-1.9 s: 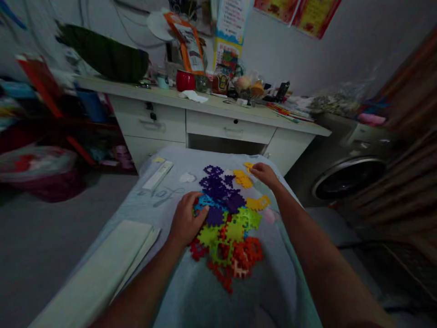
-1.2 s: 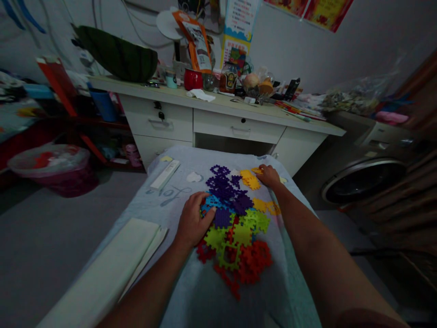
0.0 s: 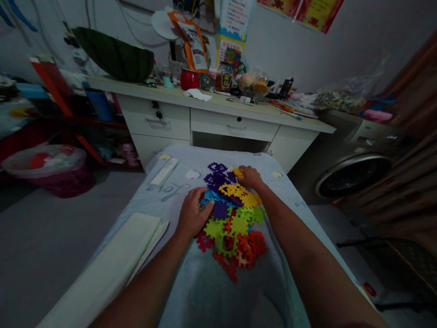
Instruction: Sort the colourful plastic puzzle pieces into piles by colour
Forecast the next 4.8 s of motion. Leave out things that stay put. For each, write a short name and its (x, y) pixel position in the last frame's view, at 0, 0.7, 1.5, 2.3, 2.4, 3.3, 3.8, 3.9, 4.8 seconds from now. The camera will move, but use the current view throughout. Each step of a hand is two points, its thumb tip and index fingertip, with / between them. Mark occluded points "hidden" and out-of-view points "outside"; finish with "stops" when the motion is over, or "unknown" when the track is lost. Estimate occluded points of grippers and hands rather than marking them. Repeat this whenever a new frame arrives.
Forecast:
left hand: (211, 201)/(209, 192) (204, 195)/(206, 191) stops
right hand: (238, 180)/(239, 169) (223, 201)/(218, 190) (224, 201)/(224, 189) (231, 175)/(230, 172) (225, 171)/(225, 167) (245, 205)/(240, 188) (221, 192)/(223, 180) (216, 201)/(216, 188) (241, 235)/(241, 199)

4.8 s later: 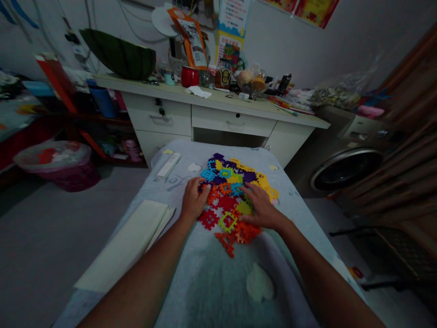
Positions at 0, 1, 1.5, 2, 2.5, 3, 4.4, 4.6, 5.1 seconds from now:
pile of colourful plastic puzzle pieces: (234, 201) (231, 194) (226, 192) (235, 198) (235, 197) (229, 198) (226, 199) (227, 200) (223, 204)
left hand: (208, 186)/(207, 182) (209, 186)/(207, 182) (207, 185)/(206, 181) (205, 184)/(203, 179) (209, 186)/(207, 181) (209, 185)/(208, 180) (208, 185)/(208, 180) (208, 185)/(208, 180) (197, 180)/(197, 176)
right hand: (239, 219)/(239, 188) (226, 164)/(229, 161) (205, 164)/(211, 157) (221, 188)/(213, 182) (259, 182)/(266, 177) (223, 187)/(226, 174) (222, 167)/(226, 160) (222, 174)/(220, 169) (205, 169)/(207, 163)

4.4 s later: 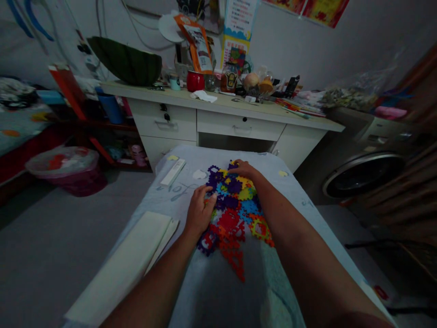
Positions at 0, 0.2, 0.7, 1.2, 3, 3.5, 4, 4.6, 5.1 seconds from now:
pile of colourful plastic puzzle pieces: (234, 210) (234, 212) (230, 216) (229, 217) (240, 217) (241, 215) stops
left hand: (214, 195)/(214, 190) (214, 195)/(214, 190) (202, 191)/(202, 185) (198, 190)/(197, 183) (228, 219)/(220, 194) (225, 254)/(228, 204) (237, 216)/(240, 195) (236, 250)/(238, 209) (241, 258)/(231, 215)
right hand: (228, 174)/(233, 166) (228, 182)/(227, 177) (211, 177)/(213, 170) (214, 187)/(209, 179) (269, 221)/(267, 196) (256, 233)/(263, 202) (256, 231)/(262, 202) (261, 228)/(269, 200) (265, 221)/(266, 201)

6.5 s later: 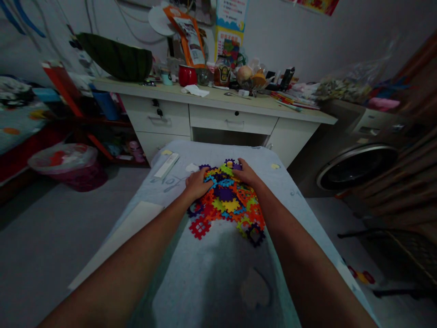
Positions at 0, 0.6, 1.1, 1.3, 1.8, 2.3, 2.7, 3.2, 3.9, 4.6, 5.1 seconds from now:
pile of colourful plastic puzzle pieces: (226, 198) (234, 204) (231, 205) (230, 207) (234, 209) (229, 207) (228, 207) (226, 207) (230, 199) (223, 201) (222, 200)
left hand: (212, 180)/(209, 170) (225, 203)/(241, 185) (223, 238)/(219, 196) (217, 209)/(220, 181) (228, 211)/(225, 177) (219, 234)/(212, 195) (203, 212)/(197, 185) (238, 271)/(244, 230) (235, 240)/(239, 225) (205, 191)/(204, 186) (178, 173)/(169, 165)
right hand: (233, 171)/(237, 159) (258, 187)/(254, 182) (240, 193)/(243, 184) (240, 198)/(241, 186) (258, 198)/(256, 187) (235, 205)/(241, 185) (230, 186)/(228, 172) (227, 190)/(228, 184) (260, 197)/(257, 185) (232, 186)/(228, 179) (241, 165)/(238, 161)

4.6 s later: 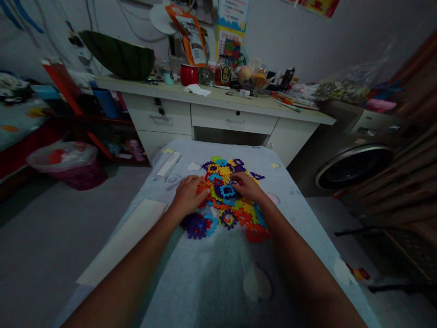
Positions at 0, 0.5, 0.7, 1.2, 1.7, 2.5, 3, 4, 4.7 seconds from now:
white remote control: (169, 164) (169, 164) (170, 163) (172, 165) (188, 168) (188, 169) (187, 167) (181, 166) (182, 167)
purple square frame puzzle piece: hidden hidden hidden hidden (239, 170) (242, 169) (243, 168) (241, 157) (240, 157)
left hand: (208, 189)/(206, 185) (180, 172)/(172, 163) (176, 170)/(166, 162) (174, 171)/(170, 165) (186, 170)/(190, 167) (191, 173)/(191, 167) (190, 172)/(192, 166) (181, 166)/(184, 163) (185, 170)/(186, 164)
right hand: (234, 185)/(230, 178) (242, 165)/(239, 161) (236, 164)/(236, 159) (229, 181)/(224, 178) (241, 172)/(237, 171) (244, 171)/(241, 172) (245, 170)/(243, 171) (241, 156)/(244, 154) (255, 164)/(255, 161)

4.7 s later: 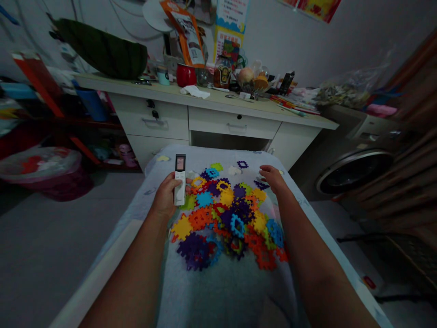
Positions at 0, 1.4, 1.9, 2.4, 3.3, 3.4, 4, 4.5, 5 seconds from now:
right hand: (259, 172)/(259, 168) (263, 180)/(263, 178) (264, 180)/(263, 178) (263, 180)/(263, 178) (264, 180)/(263, 178) (264, 180)/(263, 178) (261, 187)/(260, 183) stops

